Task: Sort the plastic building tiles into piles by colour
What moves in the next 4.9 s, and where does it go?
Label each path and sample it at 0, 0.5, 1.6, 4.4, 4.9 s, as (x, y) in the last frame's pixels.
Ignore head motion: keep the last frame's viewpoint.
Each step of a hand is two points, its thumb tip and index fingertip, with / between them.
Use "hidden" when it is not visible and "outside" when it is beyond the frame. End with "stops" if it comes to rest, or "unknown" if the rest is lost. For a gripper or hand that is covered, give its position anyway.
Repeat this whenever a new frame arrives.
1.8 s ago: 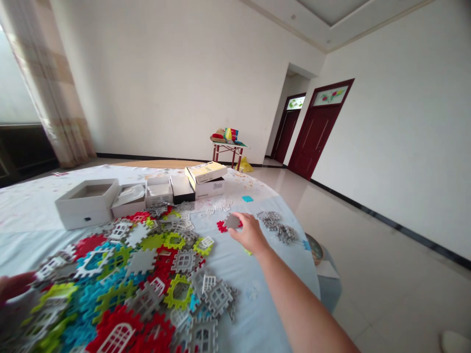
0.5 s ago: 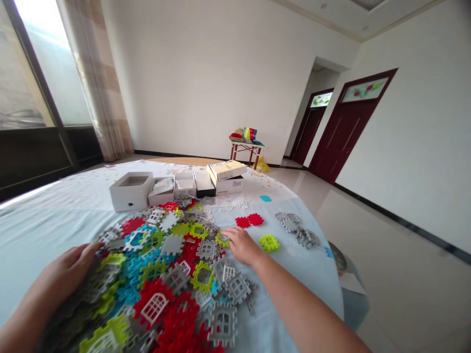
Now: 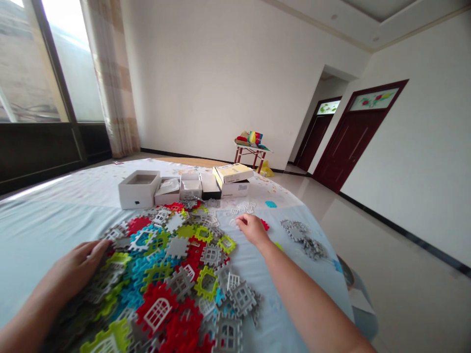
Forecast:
lime green frame tile: (227, 244) (227, 244) (267, 234) hidden (276, 249)
right hand: (238, 222)/(235, 222) (238, 217)/(234, 215) (265, 240)/(265, 228) (260, 245)/(256, 240) (236, 277)/(237, 269)

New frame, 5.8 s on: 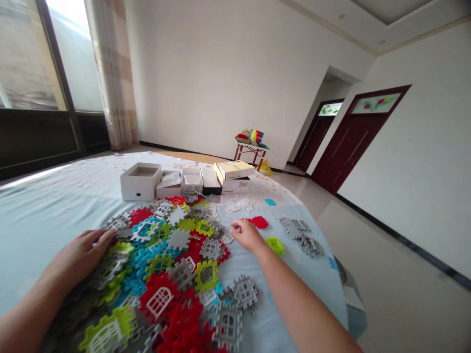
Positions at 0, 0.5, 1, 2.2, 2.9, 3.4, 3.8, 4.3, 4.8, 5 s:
white window insert: (227, 237) (226, 237) (242, 206) hidden hidden hidden hidden hidden hidden hidden
heap of mixed plastic tiles: (171, 272) (171, 272) (171, 272) (171, 272) (166, 293) (164, 298) (167, 297) (171, 294) (157, 293) (151, 289)
blue frame tile: hidden hidden hidden hidden hidden (147, 273) (203, 252) (221, 264) (192, 245) (188, 230)
right hand: (231, 232)/(230, 226) (227, 243)/(230, 239) (243, 205)/(242, 203) (174, 269)/(170, 269) (126, 307)/(151, 263) (148, 306)/(149, 269) (203, 266)/(190, 252) outside/(232, 268) (185, 350)/(196, 258) (169, 318)/(188, 241)

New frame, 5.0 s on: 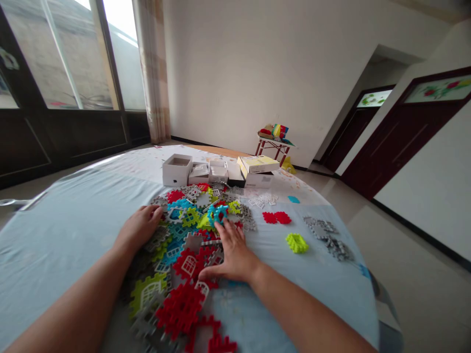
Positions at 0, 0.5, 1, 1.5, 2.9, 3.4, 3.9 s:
heap of mixed plastic tiles: (188, 258) (186, 260) (201, 228) stops
blue triangle tile: hidden (241, 274) (241, 274) (241, 274) (289, 192) (301, 197) (314, 202)
right hand: (203, 283)/(217, 224) outside/(184, 313) (232, 280)/(232, 240) (248, 283)/(244, 262) (290, 200)/(289, 195) (302, 203)/(302, 199) (255, 214)/(251, 211)

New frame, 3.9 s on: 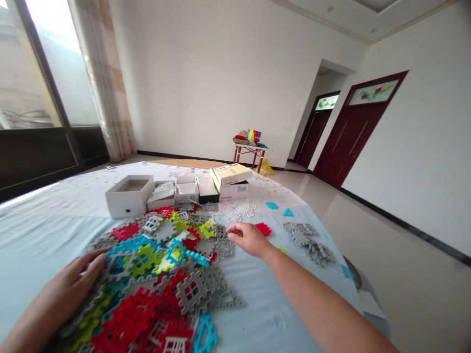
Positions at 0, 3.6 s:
right hand: (229, 236)/(225, 233) (219, 250)/(214, 247)

